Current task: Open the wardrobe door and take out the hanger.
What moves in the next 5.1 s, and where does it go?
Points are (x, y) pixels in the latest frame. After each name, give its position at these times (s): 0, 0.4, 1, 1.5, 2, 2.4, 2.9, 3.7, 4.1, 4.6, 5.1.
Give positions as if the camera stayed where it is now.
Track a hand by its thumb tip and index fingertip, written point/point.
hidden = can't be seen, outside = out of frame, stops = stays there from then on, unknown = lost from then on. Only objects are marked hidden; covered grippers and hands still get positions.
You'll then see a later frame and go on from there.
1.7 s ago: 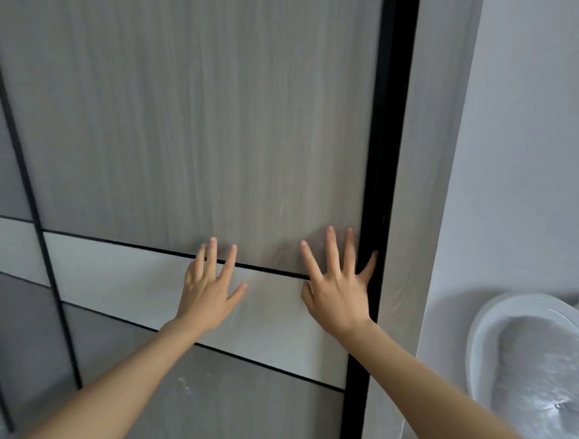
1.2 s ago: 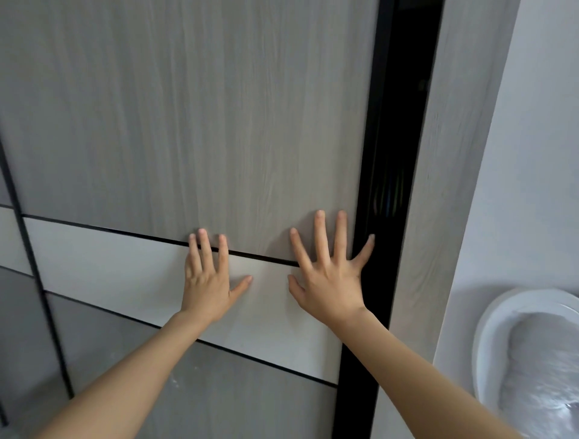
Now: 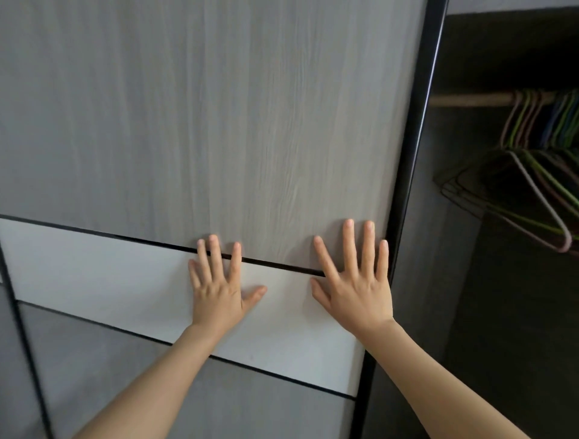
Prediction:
grey sliding wardrobe door with white band: (194, 192) (136, 177) (51, 165) outside outside (25, 154) hidden hidden hidden hidden hidden
pink wire hanger: (516, 197) (516, 197) (516, 197) (516, 197) (516, 197) (516, 197) (495, 178) (476, 169) (469, 174) (459, 290) outside
left hand: (263, 266)/(234, 247) (205, 261)/(180, 230) (133, 266)/(120, 223) (136, 286)/(107, 244) (101, 268)/(86, 238) (185, 228)/(173, 210) (381, 263)/(378, 232) (397, 234)/(388, 216) (404, 233)/(392, 188) (372, 303)/(377, 255) (403, 396)/(411, 346)
right hand: (320, 268)/(327, 233) (258, 270)/(260, 230) (169, 263)/(161, 231) (122, 251)/(108, 223) (110, 247)/(81, 219) (303, 228)/(292, 195) (529, 217)/(553, 192) (540, 195)/(550, 215) (570, 220)/(578, 244) outside outside

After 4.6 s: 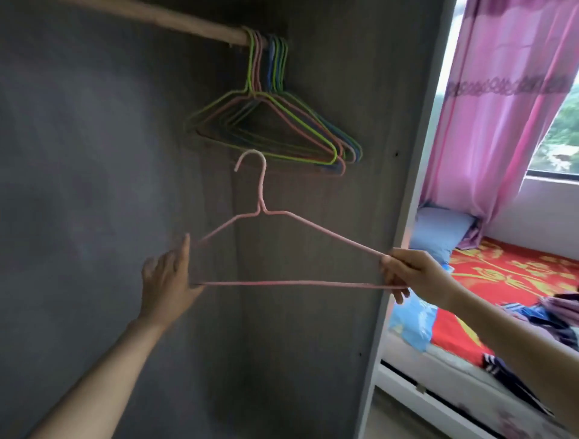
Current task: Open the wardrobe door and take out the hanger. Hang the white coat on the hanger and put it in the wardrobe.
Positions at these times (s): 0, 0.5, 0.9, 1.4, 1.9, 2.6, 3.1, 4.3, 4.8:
pink wire hanger: (271, 244) (375, 330) outside outside outside outside outside outside outside
left hand: (200, 306)/(180, 249) (271, 365)/(258, 319) (429, 429)/(418, 371) outside/(575, 402) outside outside outside outside outside
right hand: (380, 256)/(388, 275) (524, 376)/(524, 400) outside outside outside outside outside outside outside

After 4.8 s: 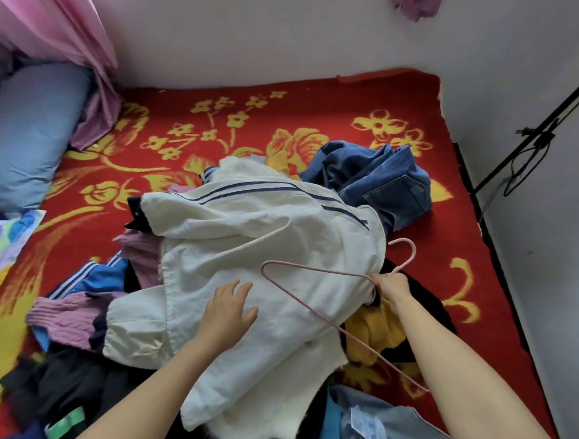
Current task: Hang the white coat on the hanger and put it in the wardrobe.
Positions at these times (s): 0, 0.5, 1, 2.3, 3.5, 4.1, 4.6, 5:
pink wire hanger: (348, 303) (347, 304) (335, 385) outside outside outside (71, 421) (79, 399)
white coat with navy collar: (262, 267) (261, 270) (223, 319) (82, 406) (44, 411) (81, 400) (93, 381) outside
left hand: (255, 301)/(249, 275) (240, 307)/(234, 282) (203, 298)/(210, 277) outside outside outside outside/(50, 419) outside
right hand: (372, 279)/(376, 282) (369, 284)/(373, 279) (341, 320)/(342, 310) (151, 438)/(195, 367) outside (56, 372)/(45, 364) (52, 342)/(50, 350) (39, 302)/(30, 323)

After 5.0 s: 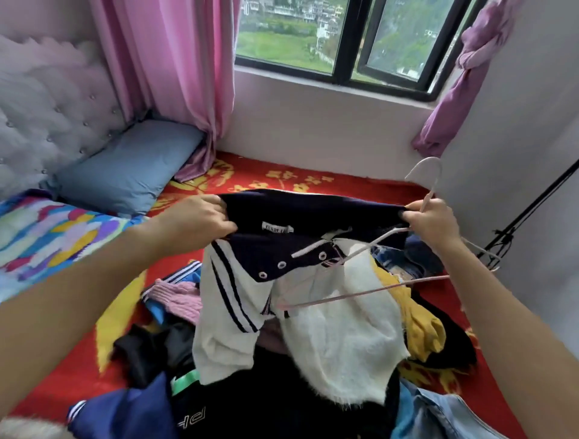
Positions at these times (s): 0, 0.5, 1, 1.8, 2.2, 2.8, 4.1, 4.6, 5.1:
pink wire hanger: (398, 255) (354, 289) (323, 307) (363, 192) (355, 260) (347, 258) (284, 247) (232, 229) (211, 209)
white coat with navy collar: (262, 276) (240, 294) (206, 299) (208, 221) (234, 296) (233, 357) (232, 357) (219, 332) (206, 330)
left hand: (220, 232)/(218, 240) (207, 230)/(224, 234) (159, 230)/(175, 229) (114, 96)/(89, 89) (168, 192)/(186, 190) (190, 290)/(216, 289) (253, 253)/(250, 240) (193, 224)/(197, 205) (177, 203)/(177, 186)
right hand: (401, 215)/(398, 221) (356, 248)/(330, 238) (297, 280)/(271, 285) (353, 124)/(336, 124) (335, 214)/(306, 215) (335, 219)/(346, 240) (243, 217)/(273, 258) (402, 227)/(398, 226) (295, 252)/(276, 255)

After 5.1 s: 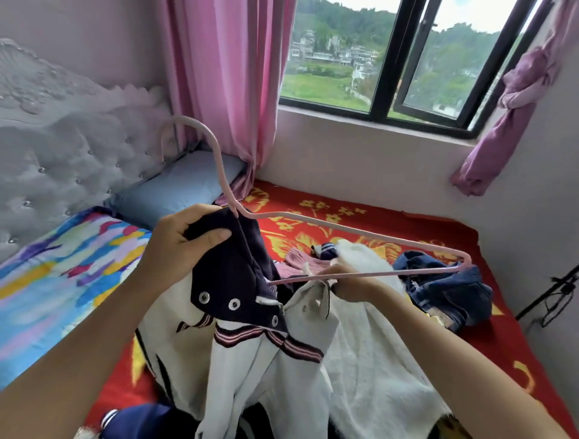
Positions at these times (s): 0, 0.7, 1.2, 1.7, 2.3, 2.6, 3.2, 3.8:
pink wire hanger: (262, 237) (213, 240) (256, 243) (210, 209) (183, 192) (187, 192) (238, 201) (283, 231)
white coat with navy collar: (244, 353) (235, 346) (251, 351) (231, 319) (241, 317) (246, 308) (256, 320) (264, 339)
left hand: (233, 230)/(238, 217) (198, 239)/(203, 232) (231, 243)/(232, 232) (183, 215)/(184, 202) (164, 196)/(161, 194) (164, 201)/(167, 193) (211, 201)/(213, 177) (233, 237)/(229, 216)
right hand: (330, 284)/(311, 285) (380, 291)/(372, 286) (334, 269)/(334, 281) (397, 241)/(394, 225) (386, 228)/(401, 252) (377, 270)/(407, 259) (369, 243)/(386, 252) (331, 218)/(347, 227)

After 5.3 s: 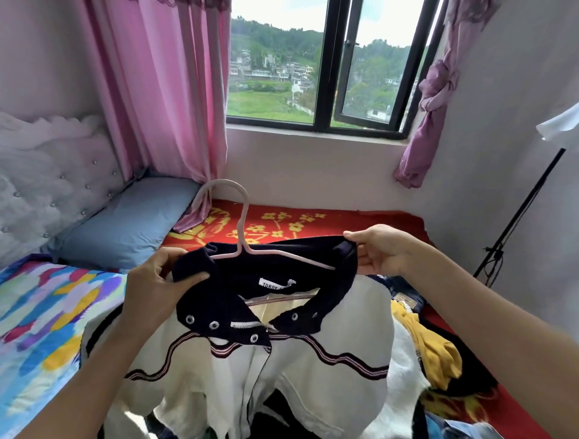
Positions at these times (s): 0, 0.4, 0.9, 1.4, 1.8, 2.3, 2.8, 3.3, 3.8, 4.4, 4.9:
pink wire hanger: (249, 258) (252, 266) (243, 271) (250, 259) (224, 237) (48, 230) hidden hidden hidden hidden hidden
white coat with navy collar: (253, 367) (255, 369) (245, 377) (252, 366) (240, 366) (130, 405) outside hidden hidden hidden hidden
left hand: (207, 276)/(193, 257) (211, 283)/(197, 266) (199, 288)/(183, 271) (209, 277)/(194, 261) (169, 283)/(169, 261) outside unknown
right hand: (339, 239)/(337, 250) (326, 257)/(335, 272) (304, 244)/(307, 262) (309, 284)/(306, 241) (252, 236)/(268, 249) (101, 218)/(144, 229) outside unknown

